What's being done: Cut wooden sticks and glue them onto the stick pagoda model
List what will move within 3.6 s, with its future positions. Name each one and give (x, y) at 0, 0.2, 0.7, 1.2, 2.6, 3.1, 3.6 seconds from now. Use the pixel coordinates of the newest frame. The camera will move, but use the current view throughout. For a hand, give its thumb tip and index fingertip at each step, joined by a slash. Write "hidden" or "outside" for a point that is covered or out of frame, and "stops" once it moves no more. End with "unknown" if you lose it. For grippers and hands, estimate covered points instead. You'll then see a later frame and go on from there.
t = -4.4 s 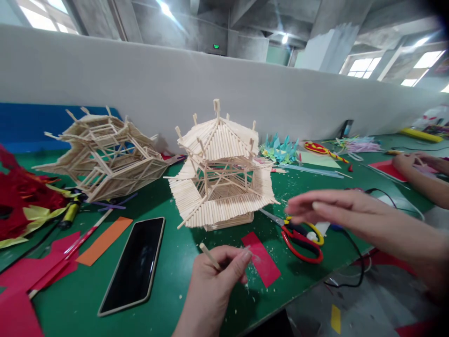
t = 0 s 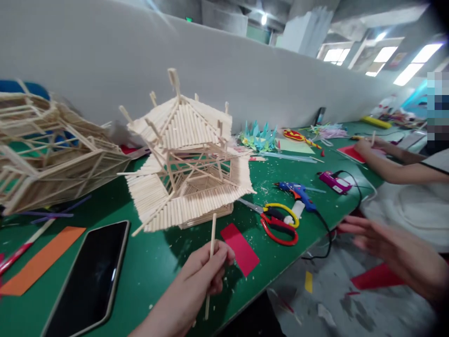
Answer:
long wooden stick: (210, 266) (209, 274) (219, 264) (197, 250) (191, 255) (203, 257) (214, 253)
left hand: (229, 249)/(231, 263) (228, 249)/(234, 267) (234, 257)/(235, 275) (207, 247)/(212, 248) (200, 251)/(208, 249) (212, 249)/(220, 254) (224, 248)/(233, 248)
right hand: (357, 217)/(337, 219) (308, 195)/(286, 203) (229, 244)/(226, 246) (253, 235)/(250, 232) unknown

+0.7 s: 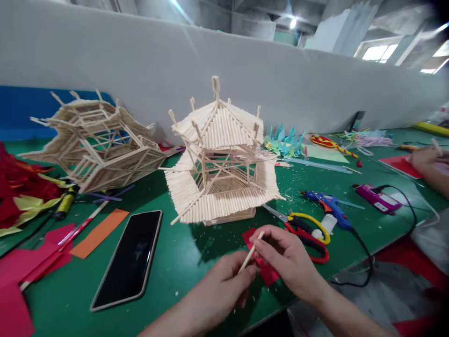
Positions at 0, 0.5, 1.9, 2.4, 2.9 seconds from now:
long wooden stick: (245, 263) (221, 245) (215, 250) (227, 253) (238, 251)
left hand: (259, 259)/(259, 278) (230, 245)/(234, 247) (223, 247)/(230, 247) (236, 247)/(243, 253) (249, 248)/(257, 250)
right hand: (255, 244)/(252, 246) (277, 240)/(273, 237) unknown

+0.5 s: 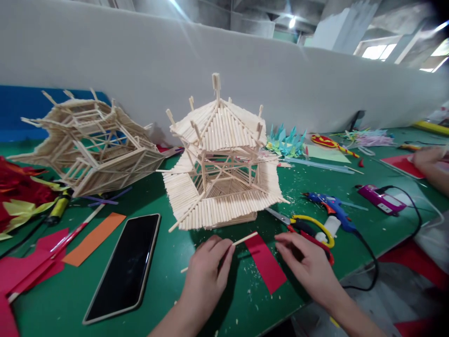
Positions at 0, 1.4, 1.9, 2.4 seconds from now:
long wooden stick: (222, 251) (215, 255) (229, 260) (241, 258)
left hand: (232, 250)/(236, 252) (224, 253)/(231, 252) (238, 254)/(246, 260) (252, 255)/(261, 257)

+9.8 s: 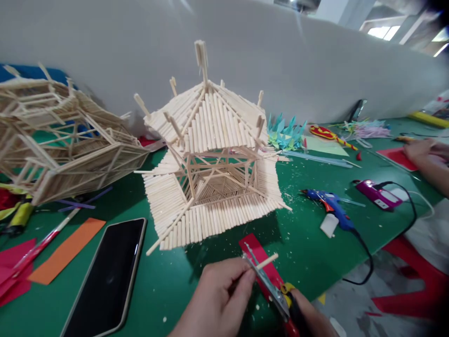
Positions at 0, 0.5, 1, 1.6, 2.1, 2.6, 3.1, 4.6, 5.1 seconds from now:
long wooden stick: (249, 273) (250, 279) (236, 262) (221, 283) (209, 280) (205, 280) (204, 280) (192, 262) (193, 261)
red and yellow scissors: hidden hidden hidden (298, 239) (305, 249) stops
left hand: (258, 274)/(263, 301) (260, 276)/(260, 304) (242, 258)/(245, 282) (246, 268)/(250, 289) (228, 273)/(237, 274) (219, 273)/(229, 273) (219, 271)/(228, 272) (212, 253)/(217, 246) (214, 255)/(220, 251)

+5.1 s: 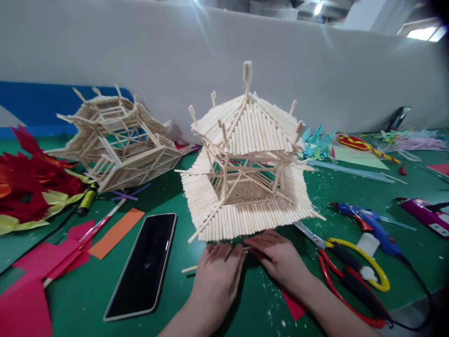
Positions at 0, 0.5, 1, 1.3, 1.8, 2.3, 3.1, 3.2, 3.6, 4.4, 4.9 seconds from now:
long wooden stick: (219, 258) (217, 264) (213, 263) (212, 261) (210, 258) (211, 261) (239, 249) (238, 252) (228, 297) (254, 279) (266, 276)
short wooden stick piece: hidden hidden hidden (250, 246) (248, 243) (252, 248) (253, 249) (253, 250) (256, 256) (265, 275) (277, 275)
left hand: (239, 255)/(244, 252) (235, 256)/(240, 260) (234, 254)/(239, 256) (234, 251)/(240, 248) (234, 248)/(238, 246) (233, 251)/(237, 247) (239, 256)/(243, 255) (240, 256)/(245, 263) (244, 263)/(246, 279) (266, 281)/(266, 278) (277, 277)/(279, 285)
right hand: (254, 250)/(243, 243) (255, 250)/(246, 248) (261, 243)/(252, 240) (254, 248)/(247, 242) (255, 251)/(245, 246) (255, 254)/(246, 240) (272, 245)/(266, 242) (263, 247)/(262, 249) (253, 246)/(253, 250) (271, 272)/(266, 268) (347, 255)/(341, 247)

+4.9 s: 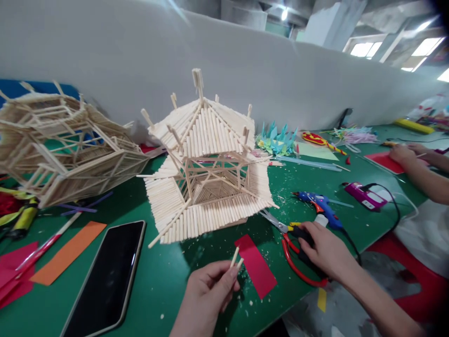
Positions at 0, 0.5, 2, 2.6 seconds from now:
long wooden stick: (231, 268) (229, 266) (223, 273) (225, 274)
red and yellow scissors: (297, 242) (305, 263) (274, 286) (298, 263)
short wooden stick piece: (239, 265) (237, 264) (230, 270) (234, 271)
left hand: (240, 267)/(243, 274) (239, 262)/(241, 278) (229, 274)/(238, 276) (234, 272)/(237, 286)
right hand: (303, 237)/(299, 231) (315, 261)/(306, 246) (293, 327)/(274, 273) (299, 272)/(297, 252)

